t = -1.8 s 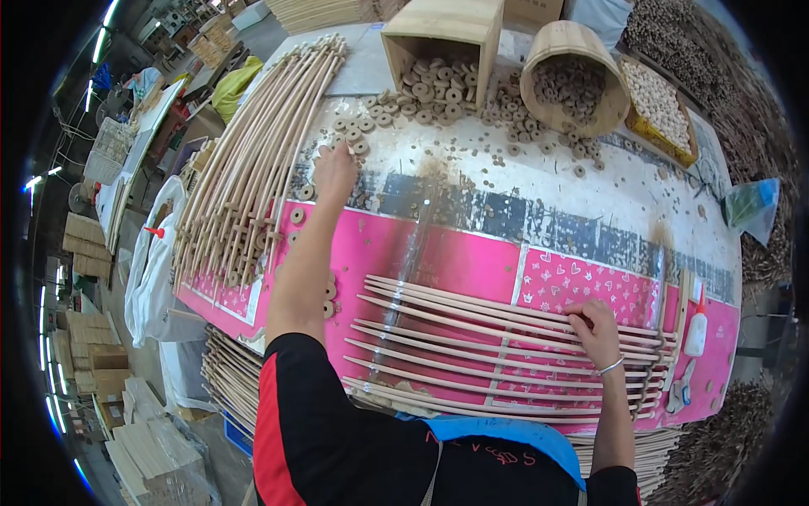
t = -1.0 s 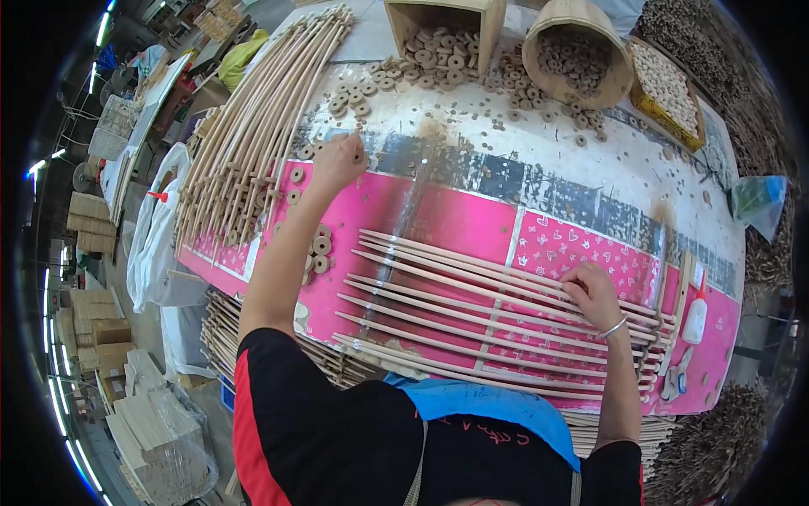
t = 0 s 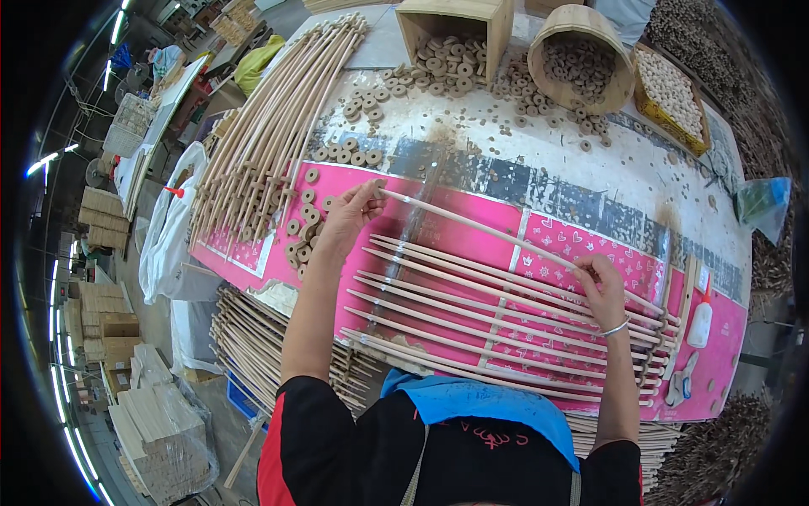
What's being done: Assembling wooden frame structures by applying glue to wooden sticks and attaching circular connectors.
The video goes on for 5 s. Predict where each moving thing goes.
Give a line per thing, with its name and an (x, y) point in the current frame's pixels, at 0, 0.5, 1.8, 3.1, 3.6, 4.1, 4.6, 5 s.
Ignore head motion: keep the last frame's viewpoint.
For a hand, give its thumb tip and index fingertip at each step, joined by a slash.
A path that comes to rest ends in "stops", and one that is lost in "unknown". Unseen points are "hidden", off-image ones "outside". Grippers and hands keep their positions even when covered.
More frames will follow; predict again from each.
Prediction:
long wooden stick: (525, 245) (545, 237) (548, 219) (557, 195) stops
long wooden stick: (518, 280) (518, 280) (518, 280) (498, 243) (500, 240) (510, 244) (527, 241) (546, 233)
brown ring connector: (378, 187) (409, 191) (428, 180) (440, 159) stops
brown ring connector: hidden hidden hidden (337, 212) (352, 230) (373, 215) (403, 208) (425, 195)
left hand: (369, 182)/(383, 184) (397, 185)/(409, 185) (425, 193)/(431, 171) (347, 201)/(360, 196) (396, 201)/(405, 207) (388, 203)/(398, 207) (401, 201)/(408, 203) (412, 201)/(409, 177)
right hand: (576, 271)/(578, 266) (574, 254)/(578, 248) (577, 232)/(582, 230) (562, 268)/(562, 265) (570, 254)/(571, 251) (562, 258)/(566, 254) (564, 253)/(570, 250) (568, 244)/(574, 242)

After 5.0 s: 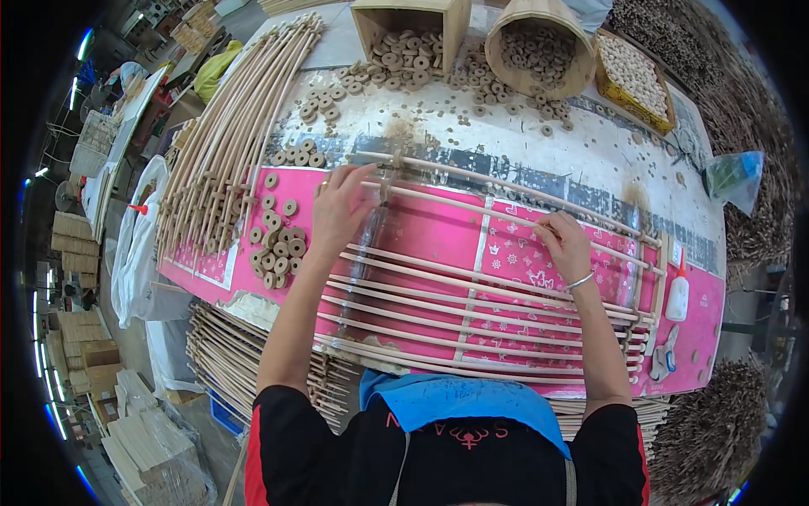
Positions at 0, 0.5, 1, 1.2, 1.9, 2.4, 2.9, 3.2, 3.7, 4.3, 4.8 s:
long wooden stick: (512, 219) (513, 215) (515, 216) (504, 214) (505, 206) (510, 192) stops
long wooden stick: (493, 280) (493, 280) (493, 280) (493, 280) (493, 280) (492, 278) (484, 255) (487, 252) (489, 248) (496, 235) (501, 223)
brown ring connector: (383, 188) (390, 184) (392, 182) (384, 184) (390, 181) (390, 168) stops
brown ring connector: hidden hidden hidden hidden hidden (320, 155) (330, 194) (332, 200) (351, 208) (356, 207) (372, 198)
left hand: (373, 197)/(368, 173) (371, 197)/(375, 176) (371, 196)/(376, 175) (370, 197)/(374, 176) (385, 192)/(387, 171) (324, 159)/(317, 148) (325, 190)/(333, 184) (322, 196)/(334, 189) (346, 201)/(333, 179) (356, 203)/(329, 172) (354, 199)/(342, 172)
right hand: (536, 229)/(541, 227) (524, 221)/(529, 220) (522, 219)/(525, 218) (516, 217)/(519, 215) (534, 217)/(541, 208) (517, 287)/(523, 281) (522, 272)/(525, 268) (523, 268)/(526, 263) (520, 265)/(523, 259) (513, 243)/(520, 240) (512, 226)/(517, 226)

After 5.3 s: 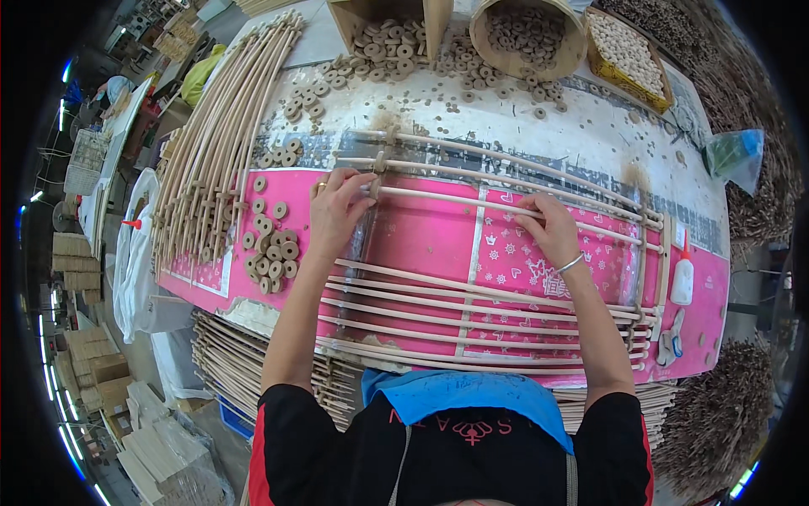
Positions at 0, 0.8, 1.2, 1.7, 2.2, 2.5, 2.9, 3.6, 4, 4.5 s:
long wooden stick: (490, 290) (490, 290) (478, 291) (471, 272) (477, 249) (475, 241) (494, 231) (494, 220) (497, 218) (496, 212)
brown ring connector: hidden hidden (287, 141) (291, 209) (305, 218) (333, 219) (338, 211) (357, 206) (367, 206) (369, 198)
left hand: (370, 203)/(371, 177) (300, 148)/(292, 140) (297, 144)/(293, 135) (286, 207)/(294, 196) (292, 214)/(309, 206) (329, 212)/(305, 194) (338, 207)/(290, 185) (353, 204)/(316, 177) (355, 208)/(338, 177) (371, 208)/(368, 188)
right hand: (519, 216)/(523, 210) (527, 267)/(529, 259) (517, 298)/(522, 289) (530, 283)/(531, 277) (530, 263)/(531, 258) (522, 253)/(526, 247) (514, 240)/(521, 236) (518, 224)/(525, 224) (526, 223)/(530, 221) (527, 223)/(533, 216)

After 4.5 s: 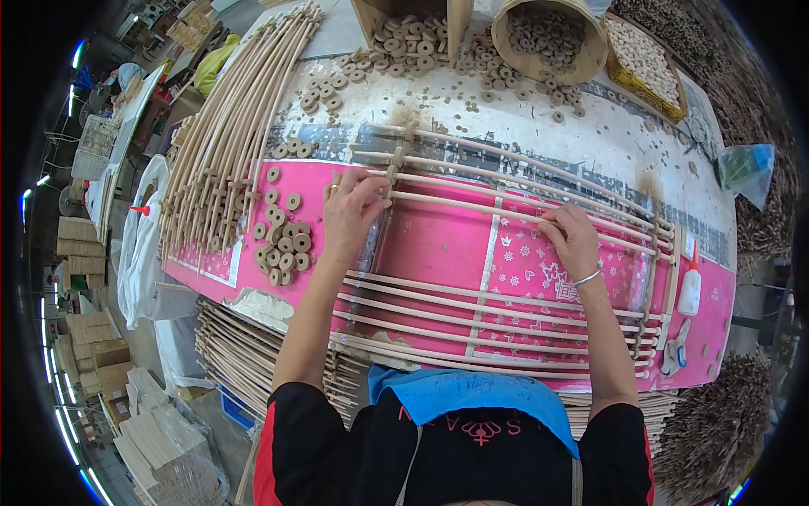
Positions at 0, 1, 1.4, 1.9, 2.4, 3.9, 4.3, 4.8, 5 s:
long wooden stick: (498, 296) (498, 296) (490, 293) (489, 279) (493, 269) (518, 235) (511, 236) stops
brown ring connector: hidden (303, 148) (298, 199) (308, 233) (320, 236) (384, 210) stops
left hand: (386, 204)/(383, 183) (313, 155)/(307, 142) (309, 205)/(303, 188) (309, 233)/(313, 225) (308, 233)/(323, 228) (368, 224)/(364, 196) (374, 229)/(373, 209) (301, 216)/(294, 190) (299, 201)/(292, 176)
right hand: (541, 226)/(548, 219) (550, 265)/(550, 257) (538, 303)/(540, 294) (538, 294)/(541, 290) (542, 286)/(545, 281) (542, 244)/(545, 239) (536, 245)/(542, 240) (530, 306)/(537, 296) (522, 321)/(528, 308)

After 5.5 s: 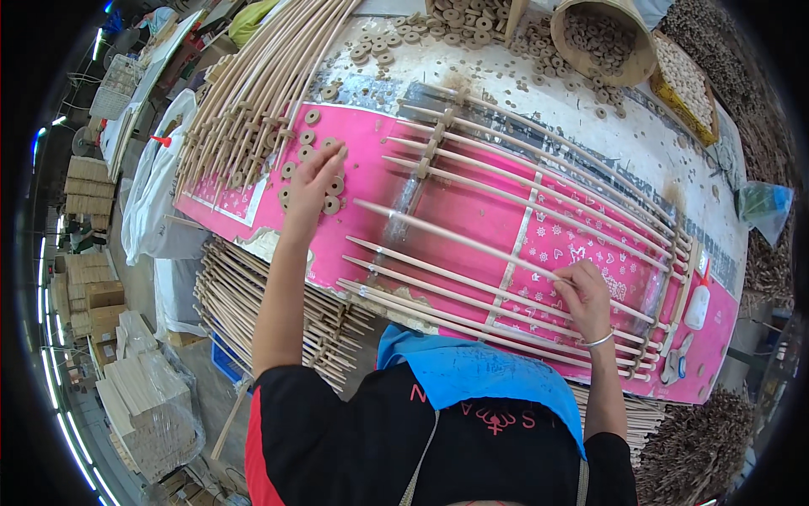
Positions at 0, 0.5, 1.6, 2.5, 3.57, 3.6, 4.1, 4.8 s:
long wooden stick: (511, 259) (514, 246) (532, 233) (533, 228) stops
long wooden stick: (503, 293) (503, 293) (503, 293) (503, 293) (505, 294) (504, 293) (501, 281) (516, 268)
brown ring connector: (340, 152) (351, 176) (382, 184) (409, 189) stops
brown ring connector: hidden hidden hidden hidden (338, 187) (337, 187) (337, 197) (361, 206)
left hand: (336, 156)/(341, 144) (340, 179)/(353, 167) (374, 184)/(381, 177) (402, 202)/(405, 176) (336, 197)/(337, 173) (337, 197)/(338, 174) (331, 194)/(334, 178) (352, 202)/(346, 180)
right hand: (556, 285)/(558, 278) (559, 272)/(561, 263) (554, 242)/(560, 240) (559, 242)/(565, 237) (525, 305)/(530, 298) (525, 305)/(530, 298) (538, 297)/(542, 291) (547, 281)/(548, 277)

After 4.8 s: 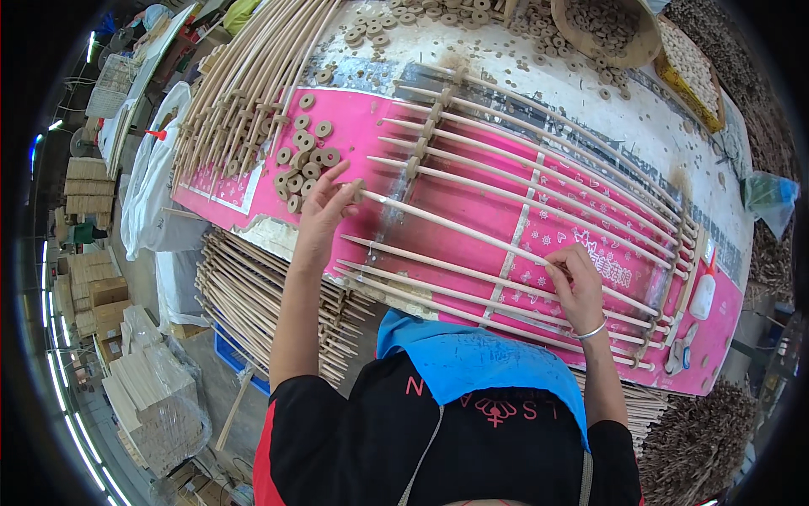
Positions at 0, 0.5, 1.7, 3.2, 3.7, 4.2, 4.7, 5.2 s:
long wooden stick: (518, 252) (530, 239) (535, 226) (530, 237) stops
long wooden stick: (502, 282) (502, 282) (502, 282) (507, 262) (506, 263) (506, 261) (515, 258) (520, 249)
brown ring connector: (356, 190) (403, 192) (411, 188) (402, 202) stops
brown ring connector: hidden hidden hidden (336, 200) (348, 208) (369, 223) (380, 219) (387, 215)
left hand: (348, 186)/(342, 164) (393, 191)/(355, 152) (398, 207)/(400, 179) (328, 202)/(339, 192) (340, 207)/(353, 204) (362, 222)/(371, 215) (366, 230)/(359, 208) (388, 231)/(386, 203)
right hand: (550, 265)/(552, 262) (556, 254)/(559, 247) (548, 238)/(556, 233) (536, 282)/(544, 274) (535, 282)/(542, 273) (530, 274)/(537, 260) (536, 270)/(542, 265) (538, 258)/(545, 254)

